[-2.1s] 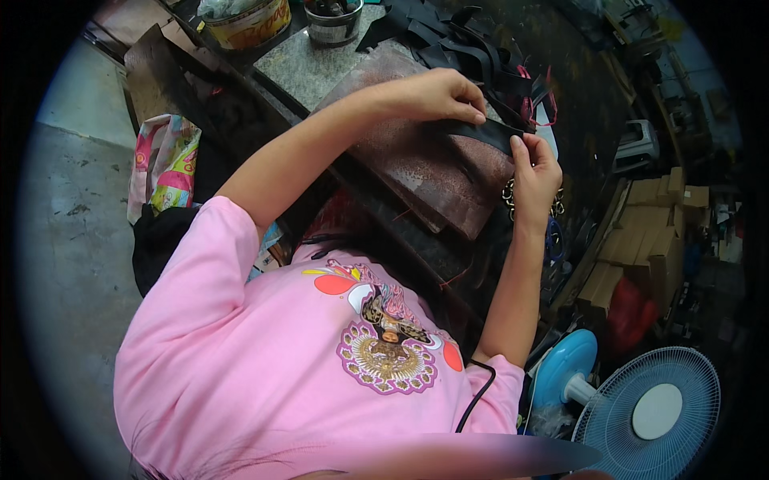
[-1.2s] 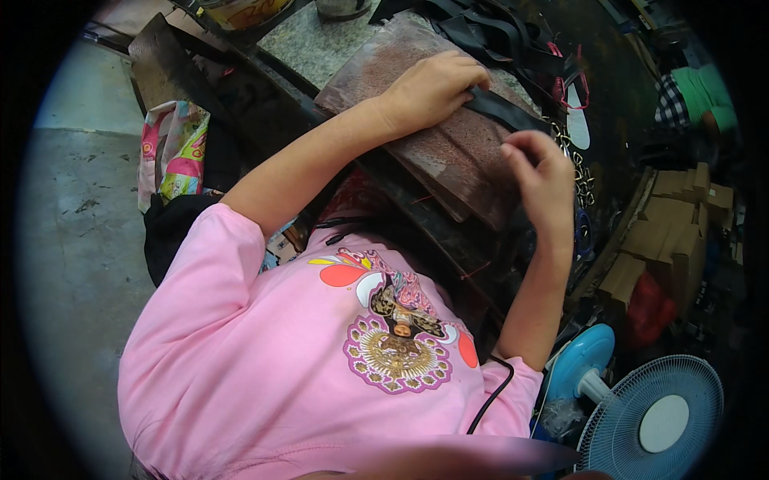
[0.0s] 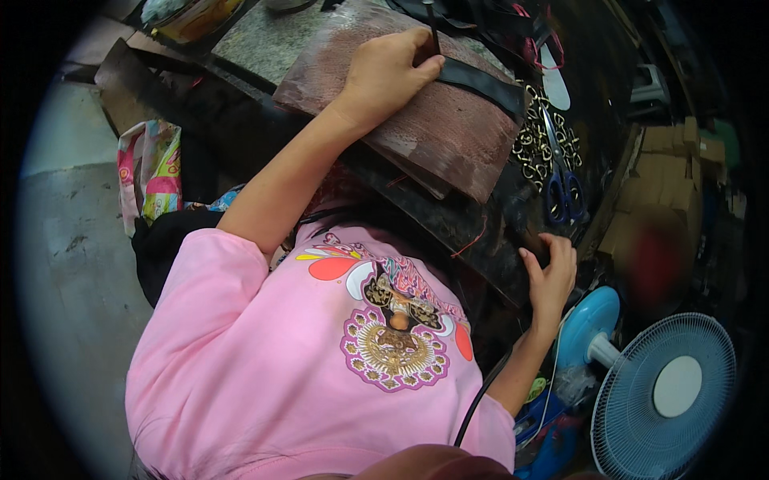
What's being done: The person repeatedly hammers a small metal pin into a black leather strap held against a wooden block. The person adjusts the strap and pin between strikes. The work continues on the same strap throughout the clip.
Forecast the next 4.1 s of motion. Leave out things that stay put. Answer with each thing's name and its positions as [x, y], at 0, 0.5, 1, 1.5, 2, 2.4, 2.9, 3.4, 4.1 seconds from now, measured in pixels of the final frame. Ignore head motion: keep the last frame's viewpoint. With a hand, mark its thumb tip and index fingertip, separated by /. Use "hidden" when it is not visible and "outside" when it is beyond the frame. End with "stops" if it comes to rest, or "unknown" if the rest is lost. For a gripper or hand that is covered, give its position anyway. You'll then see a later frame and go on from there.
claw hammer with wooden handle: [524, 228] [523, 109] [508, 98] stops
thin metal punch: [433, 29] [429, 27] [436, 18] [416, 31] [410, 37] [413, 40] stops
black leather strap: [481, 83] [466, 77] [457, 74] [455, 72] stops
left hand: [444, 60]/[430, 49] [439, 58]/[428, 40] [444, 50]/[437, 43] [438, 46]/[433, 43] [429, 48]/[430, 46] [432, 51]/[431, 48] stops
right hand: [525, 254]/[544, 239] [527, 142]/[545, 117] [511, 126]/[525, 106] [506, 129]/[524, 109] [503, 132]/[521, 114] stops

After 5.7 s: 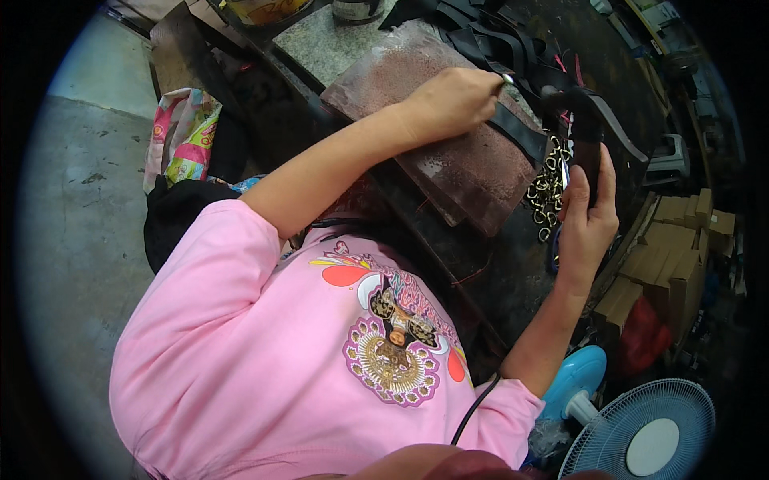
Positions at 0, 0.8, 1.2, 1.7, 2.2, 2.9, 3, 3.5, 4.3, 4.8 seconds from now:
claw hammer with wooden handle: [585, 132] [531, 157] [585, 135] [570, 136] [536, 152] stops
thin metal punch: [503, 83] [445, 50] [493, 71] [512, 77] [540, 40] [482, 83] [482, 83] [483, 84] [500, 86] [484, 84]
black leather strap: [517, 130] [489, 115] [519, 123] [507, 116] [495, 113] [491, 118] stops
left hand: [493, 100]/[492, 91] [466, 60]/[469, 65] [506, 97]/[505, 100] [501, 97]/[495, 99] [529, 76]/[524, 69] [490, 100]/[493, 94] [490, 101]/[494, 95] [490, 103]/[493, 96] [500, 106]/[503, 97] [491, 103]/[492, 96]
right hand: [567, 171]/[586, 150] [527, 190]/[546, 169] [560, 155]/[567, 154] [551, 164]/[555, 158] [531, 184]/[548, 165] [531, 189]/[547, 171] stops

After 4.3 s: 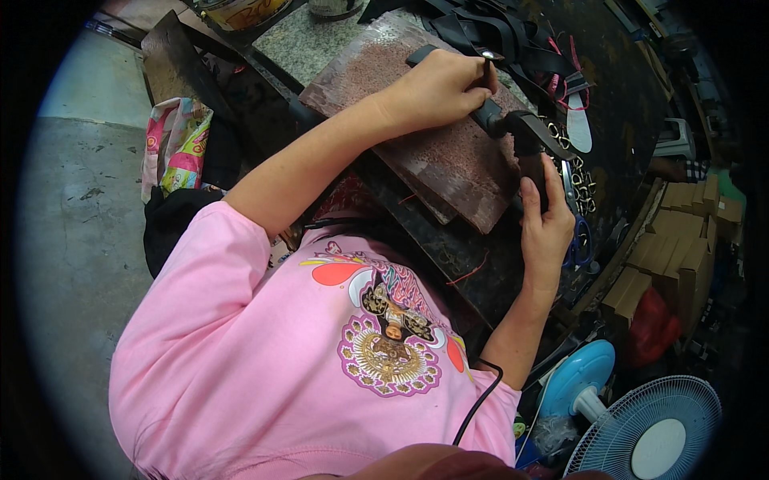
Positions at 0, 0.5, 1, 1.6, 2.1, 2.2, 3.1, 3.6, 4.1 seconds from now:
claw hammer with wooden handle: [527, 148] [527, 147] [530, 148] [622, 110] [560, 134] [532, 134] [494, 177] stops
thin metal punch: [487, 72] [470, 71] [488, 75] [507, 87] [502, 84] [500, 82] [402, 35] [407, 39] [413, 40]
black leather strap: [484, 113] [483, 110] [486, 115] [431, 63] [429, 61] [428, 59] [465, 81] [486, 72] [590, 145]
left hand: [488, 93]/[491, 83] [479, 91]/[480, 83] [491, 97]/[491, 83] [498, 102]/[497, 91] [494, 103]/[495, 93] [493, 102]/[494, 91] [421, 40]/[425, 38] [422, 42]/[427, 41] [427, 46]/[432, 44]
right hand: [526, 179]/[542, 161] [527, 181]/[544, 158] [534, 186]/[546, 166] [638, 157]/[643, 136] [561, 176]/[577, 150] [539, 175]/[555, 147] [511, 145]/[519, 125] [520, 101]/[528, 95] [613, 150]/[615, 142]

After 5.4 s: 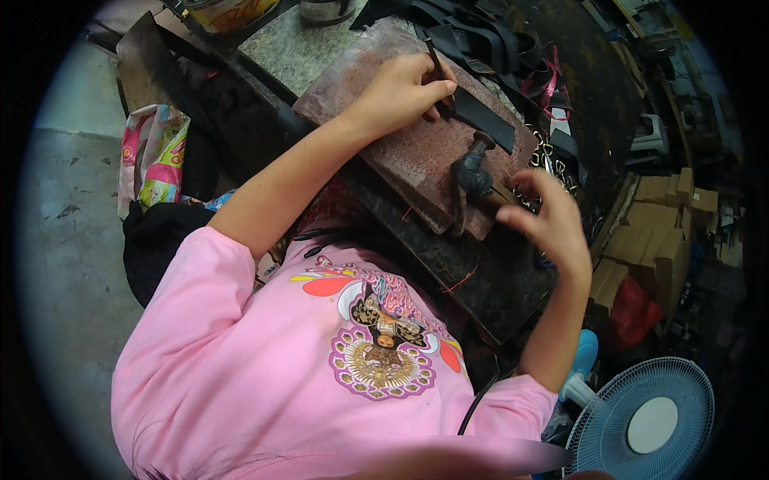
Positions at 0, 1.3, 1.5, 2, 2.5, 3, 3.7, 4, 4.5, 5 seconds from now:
claw hammer with wooden handle: [488, 190] [517, 148] [517, 148] [517, 149] [520, 145] [521, 147] [704, 249] [575, 143] [529, 174] [536, 199]
thin metal punch: [437, 66] [450, 67] [450, 66] [460, 65] [460, 61] [471, 71] [495, 86] [483, 75] [433, 36] [511, 111]
black leather strap: [483, 119] [474, 120] [474, 121] [475, 124] [478, 126] [479, 129] [489, 145] [486, 142] [479, 123] [500, 154]
left hand: [452, 84]/[451, 84] [459, 86]/[460, 82] [459, 84]/[459, 80] [465, 88]/[467, 80] [467, 84]/[469, 81] [469, 88]/[471, 78] [478, 102]/[477, 92] [474, 95]/[476, 85] [450, 39]/[451, 40] [510, 132]/[513, 125]
right hand: [505, 199]/[520, 175] [521, 181]/[529, 168] [521, 180]/[530, 164] [521, 180]/[528, 167] [528, 175]/[531, 160] [527, 181]/[535, 162] [674, 196]/[650, 164] [566, 186]/[572, 162] [528, 205]/[539, 186] [535, 223]/[546, 204]

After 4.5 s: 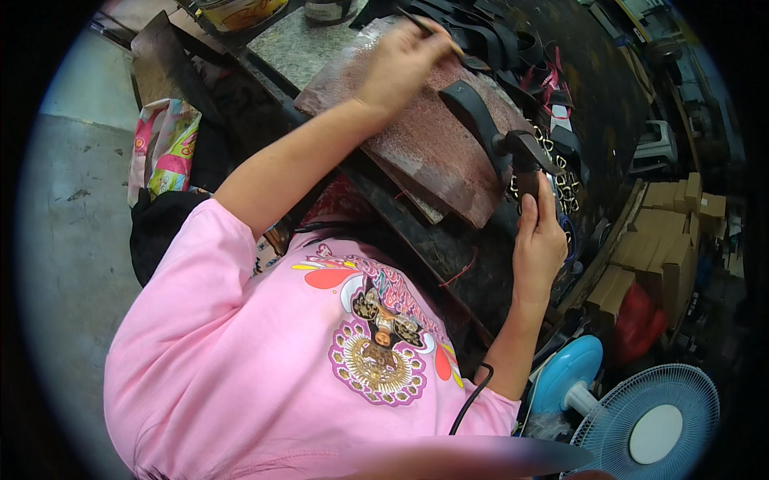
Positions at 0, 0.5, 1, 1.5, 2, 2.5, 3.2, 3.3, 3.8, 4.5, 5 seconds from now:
claw hammer with wooden handle: [526, 166] [533, 188] [527, 191] [528, 191] [526, 190] [628, 167] [557, 196] [536, 192] [525, 187] [469, 178] [469, 178]
thin metal punch: [430, 32] [509, 105] [489, 99] [488, 100] [496, 103] [524, 129] [510, 108] [511, 109] [447, 42] [424, 50] [432, 53]
black leather strap: [477, 116] [498, 147] [493, 143] [494, 145] [492, 147] [451, 91] [494, 146] [497, 148] [478, 115] [489, 102] [575, 148]
left hand: [446, 34]/[448, 36] [508, 125]/[512, 119] [494, 122]/[494, 117] [496, 122]/[495, 116] [497, 127]/[499, 113] [506, 140]/[506, 131] [507, 132]/[506, 120] [506, 130]/[507, 118] [458, 45]/[462, 46] [439, 58]/[441, 56] [446, 61]/[446, 59]
right hand: [528, 200]/[539, 181] [535, 219]/[547, 200] [527, 222]/[541, 201] [526, 224]/[537, 207] [525, 226]/[536, 208] [611, 239]/[600, 200] [558, 228]/[570, 207] [538, 225]/[552, 206] [516, 216]/[533, 191] [510, 129]/[526, 111] [585, 177]/[595, 160]

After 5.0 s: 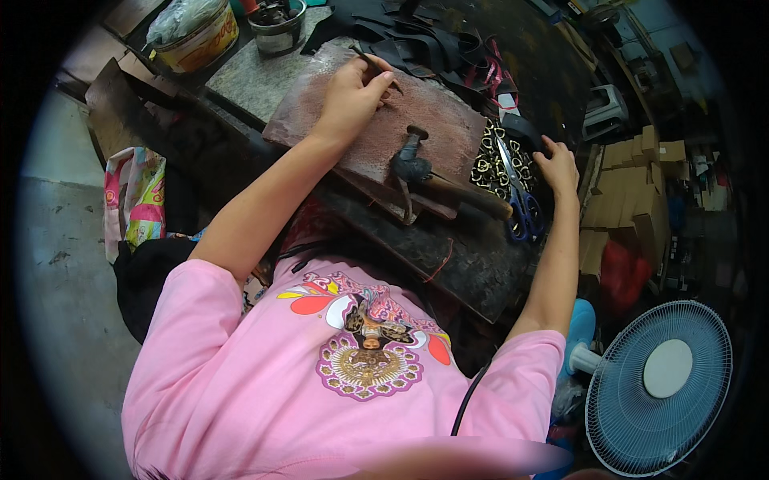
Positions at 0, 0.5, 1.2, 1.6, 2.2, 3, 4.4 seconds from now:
claw hammer with wooden handle: [433, 180] [433, 180] [433, 180] [433, 180] [433, 180] [432, 180] [456, 123]
thin metal punch: [376, 68] [382, 67] [378, 65] [385, 70] [380, 65] [398, 71] [394, 65]
black leather strap: hidden [465, 89] [435, 61] [440, 107] [418, 101] [443, 115] [418, 99]
left hand: [390, 73]/[390, 72] [394, 73]/[393, 73] [392, 72]/[393, 72] [402, 81]/[401, 78] [398, 76]/[398, 73] [407, 81]/[408, 80] [406, 83]/[405, 79]
right hand: [539, 154]/[545, 136] [497, 100]/[492, 91] [451, 71]/[446, 60] [474, 119]/[472, 105] [454, 124]/[436, 107] [458, 193]/[466, 171] [471, 150]/[476, 130]

